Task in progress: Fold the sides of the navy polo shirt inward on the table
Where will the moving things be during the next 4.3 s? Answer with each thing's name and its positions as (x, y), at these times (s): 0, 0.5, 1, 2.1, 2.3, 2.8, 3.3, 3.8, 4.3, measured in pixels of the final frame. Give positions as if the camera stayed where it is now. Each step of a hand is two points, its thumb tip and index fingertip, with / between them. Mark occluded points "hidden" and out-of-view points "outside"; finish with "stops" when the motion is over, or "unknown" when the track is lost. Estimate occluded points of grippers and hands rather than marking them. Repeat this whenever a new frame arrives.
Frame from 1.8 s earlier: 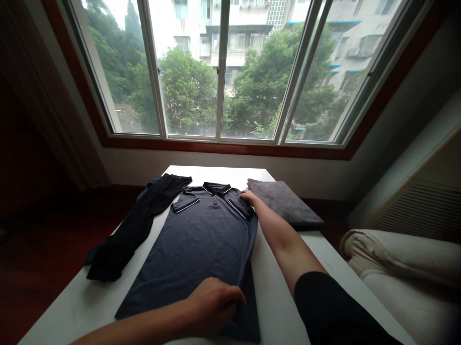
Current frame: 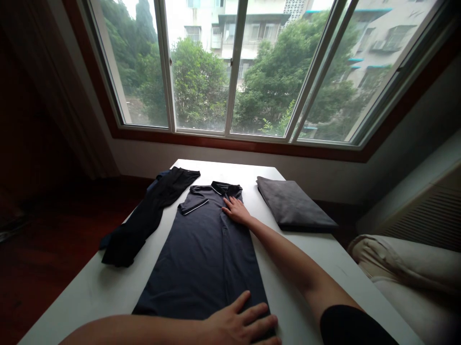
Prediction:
left hand: outside/(279, 343) (258, 343)/(273, 336) outside/(277, 340) (258, 337)/(269, 328) outside/(279, 340) (259, 343)/(276, 339) (257, 338)/(272, 331) (258, 337)/(271, 333) (259, 337)/(270, 328)
right hand: (222, 208)/(224, 198) (229, 195)/(233, 189) (229, 224)/(228, 211) (222, 200)/(223, 194) (220, 204)/(221, 197) (222, 200)/(223, 193) (219, 195)/(220, 187) (225, 199)/(227, 191) (228, 199)/(228, 194)

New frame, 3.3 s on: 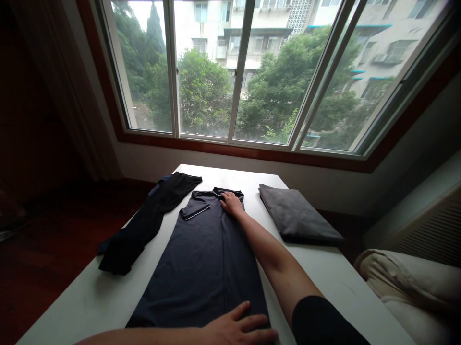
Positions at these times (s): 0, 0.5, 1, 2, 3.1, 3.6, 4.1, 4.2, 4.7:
navy polo shirt: (207, 255) (207, 256) (206, 256) (228, 257) (227, 259) (228, 258) (225, 255) (228, 258) (225, 255)
left hand: outside outside outside outside outside outside/(287, 328) unknown
right hand: (221, 201)/(221, 194) (226, 206)/(229, 198) (229, 206)/(230, 201) (249, 202)/(251, 198) (244, 224)/(246, 214) (246, 224)/(247, 213) stops

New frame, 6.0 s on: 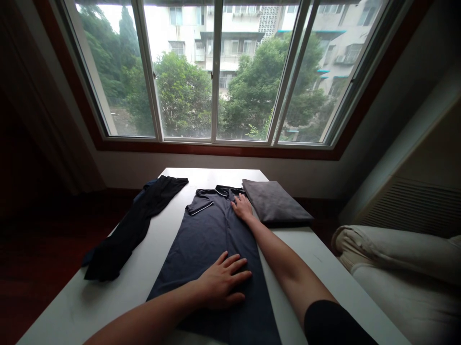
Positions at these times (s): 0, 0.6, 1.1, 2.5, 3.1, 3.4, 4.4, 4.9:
right hand: (232, 203)/(234, 198) (227, 219)/(227, 209) (225, 223)/(222, 213) (233, 217)/(235, 208) (233, 217)/(233, 208) (233, 218)/(232, 209) (231, 220)/(229, 214) (232, 221)/(229, 213)

